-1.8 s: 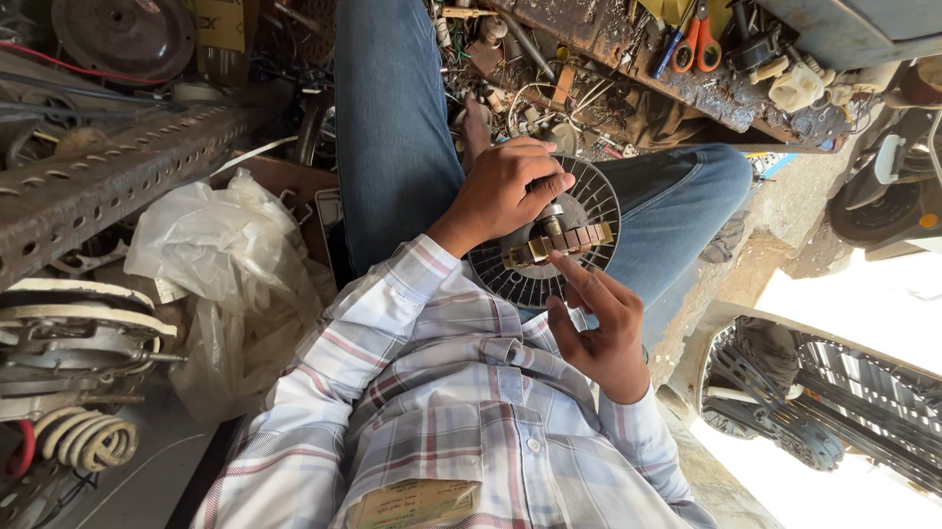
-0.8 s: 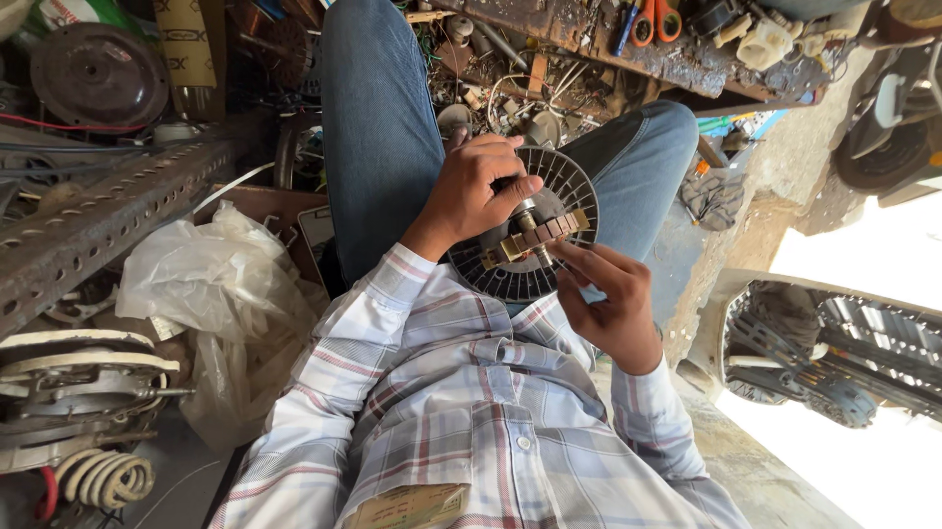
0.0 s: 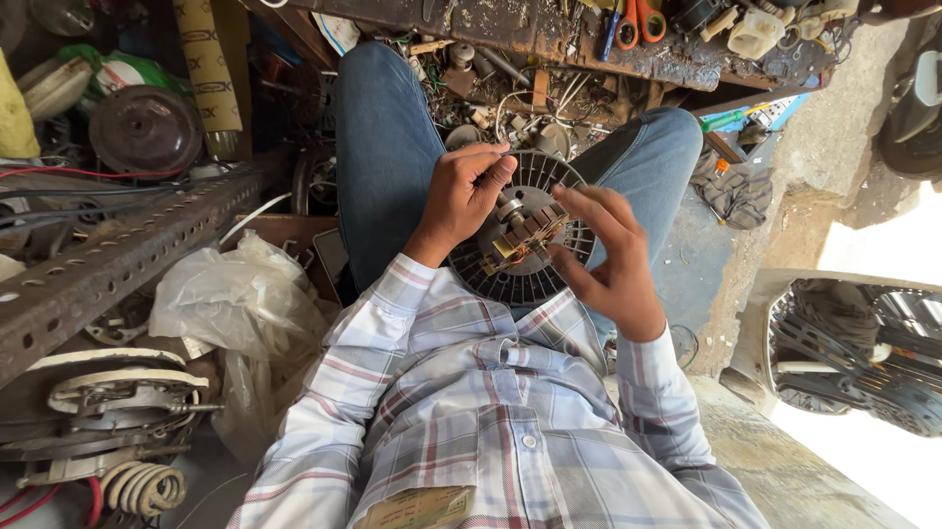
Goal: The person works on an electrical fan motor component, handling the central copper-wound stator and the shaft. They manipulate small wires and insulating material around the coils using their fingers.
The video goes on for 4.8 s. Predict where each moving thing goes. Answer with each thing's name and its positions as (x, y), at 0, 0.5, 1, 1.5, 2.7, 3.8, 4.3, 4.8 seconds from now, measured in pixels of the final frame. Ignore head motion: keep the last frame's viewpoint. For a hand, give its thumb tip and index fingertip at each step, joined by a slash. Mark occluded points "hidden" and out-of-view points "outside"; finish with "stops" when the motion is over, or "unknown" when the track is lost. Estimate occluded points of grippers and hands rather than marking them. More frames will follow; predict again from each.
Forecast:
left hand: (515, 161)/(504, 176) (526, 172)/(526, 163) (522, 165)/(519, 160) (519, 161)/(518, 158) stops
right hand: (554, 247)/(559, 194) (547, 242)/(563, 205) (569, 271)/(546, 242) (564, 267)/(538, 231) (597, 259)/(578, 218) (576, 274)/(561, 247) (564, 273)/(539, 246) (549, 245)/(554, 208)

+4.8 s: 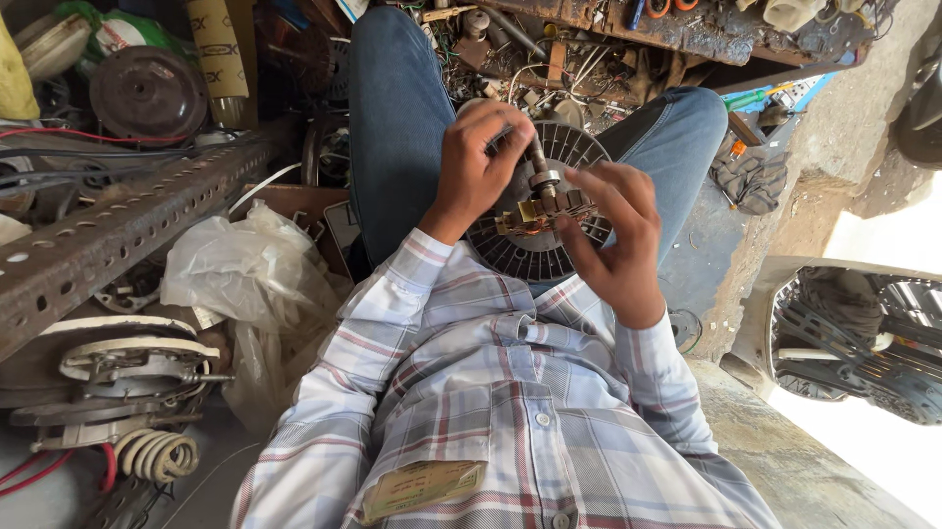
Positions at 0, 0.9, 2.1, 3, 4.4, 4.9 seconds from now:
copper-wound fan stator with shaft: (549, 209) (529, 213) (521, 211) (543, 218) (537, 215) (529, 210)
left hand: (531, 126)/(529, 125) (532, 163)/(517, 154) (524, 158)/(510, 149) (537, 155)/(517, 151) (521, 149)/(504, 150) (524, 150)/(507, 149)
right hand: (564, 219)/(570, 180) (549, 230)/(552, 189) (559, 237)/(568, 224) (551, 278)/(553, 234) (578, 256)/(551, 239) (606, 218)/(583, 192)

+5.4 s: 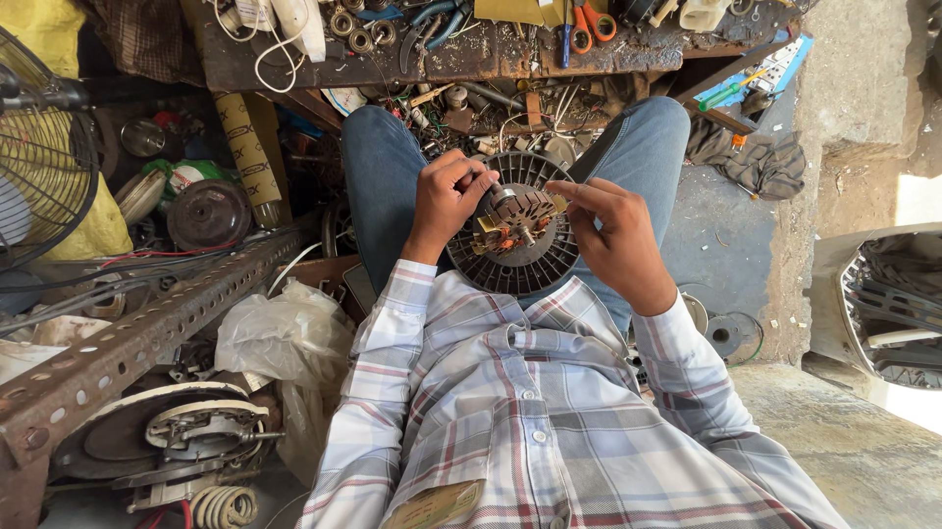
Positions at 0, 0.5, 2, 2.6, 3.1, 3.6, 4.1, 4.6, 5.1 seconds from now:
right hand: (577, 212)/(549, 185) (558, 230)/(537, 200) (544, 233)/(516, 218) (548, 237)/(511, 212) (551, 238)/(519, 222) (540, 226)/(505, 195) (530, 219)/(532, 210) (535, 222)/(538, 211) (548, 225)/(549, 219)

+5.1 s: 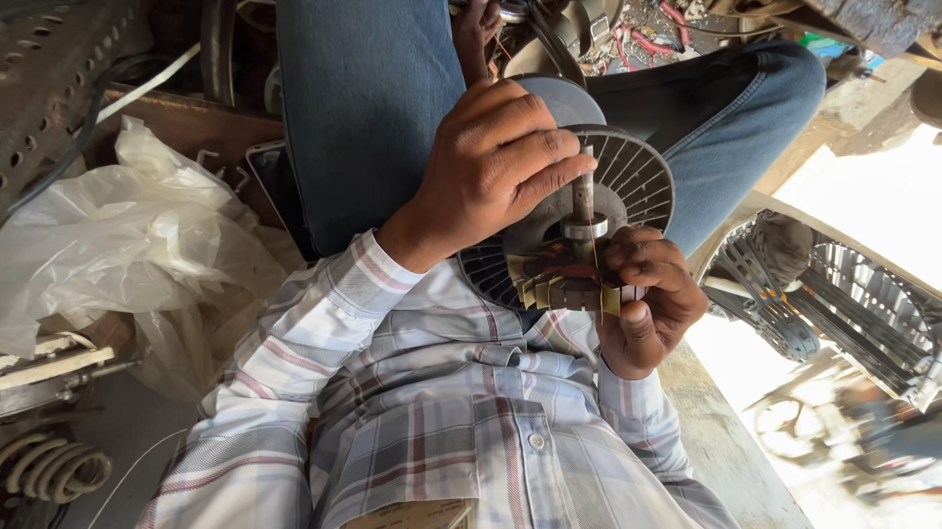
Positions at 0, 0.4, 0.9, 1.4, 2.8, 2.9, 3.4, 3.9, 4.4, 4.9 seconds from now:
copper-wound fan stator with shaft: (577, 285) (578, 267) (652, 304) (600, 257) (590, 321) (587, 317) (553, 277) (549, 281) (556, 278) (542, 257)
left hand: (596, 171)/(571, 153) (576, 141)/(549, 125) (614, 321)/(648, 260) (584, 261)/(598, 224) (583, 402)/(618, 286) (578, 386)/(598, 252) (517, 311)/(598, 195) (519, 320)/(591, 211) (537, 309)/(598, 222) (506, 298)/(566, 198)
right hand: (633, 313)/(624, 277) (634, 279)/(687, 213) (639, 284)/(710, 236) (620, 280)/(689, 241) (550, 348)/(607, 320) (554, 373)/(606, 344) (587, 355)/(620, 341) (556, 324)/(585, 310) (575, 307)/(597, 292) (612, 301)/(624, 289)

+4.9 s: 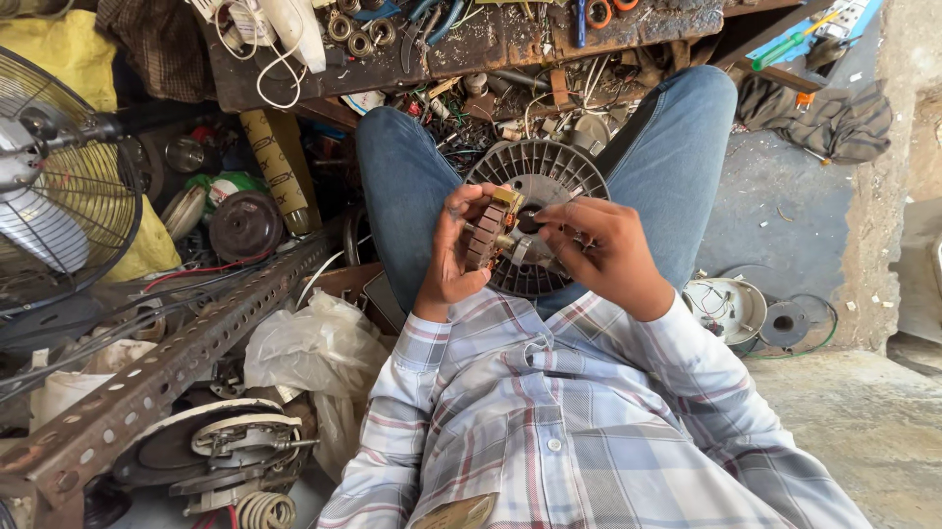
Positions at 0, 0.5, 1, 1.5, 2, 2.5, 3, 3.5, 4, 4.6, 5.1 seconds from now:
left hand: (484, 267)/(478, 187) (480, 264)/(471, 190) (479, 263)/(474, 188) (480, 265)/(475, 189) (483, 262)/(477, 189) (482, 262)/(476, 189) (483, 260)/(478, 189) (485, 261)/(478, 188) (483, 263)/(480, 191) (449, 249)/(486, 197) (468, 248)/(487, 197)
right hand: (547, 233)/(542, 218) (536, 253)/(526, 233) (539, 262)/(515, 248) (527, 252)/(500, 225) (531, 255)/(496, 227) (529, 255)/(495, 226) (524, 261)/(496, 221) (524, 264)/(488, 233) (525, 262)/(495, 224) (525, 269)/(486, 242) (524, 258)/(499, 222)

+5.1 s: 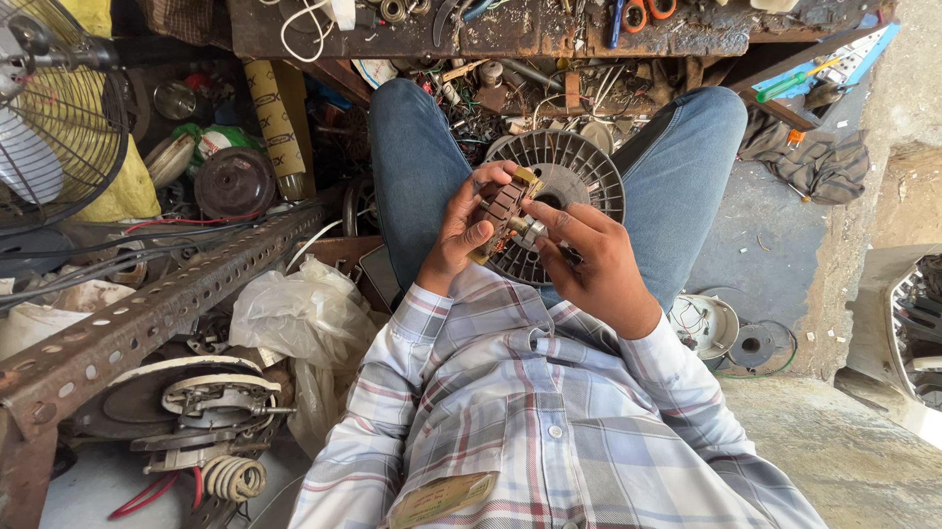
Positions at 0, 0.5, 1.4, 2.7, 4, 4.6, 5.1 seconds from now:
copper-wound fan stator with shaft: (503, 215) (507, 214) (526, 221) (526, 187) (525, 199) (520, 199) (513, 198)
left hand: (485, 227)/(508, 180) (489, 231)/(505, 174) (568, 249)/(510, 178) (531, 204)/(508, 162) (552, 252)/(496, 180) (554, 243)/(502, 135) (524, 242)/(512, 142)
right hand: (541, 245)/(524, 204) (544, 247)/(515, 211) (551, 234)/(551, 192) (550, 184)/(550, 174) (545, 220)/(562, 185) (589, 221)/(558, 190) (579, 230)/(543, 195)

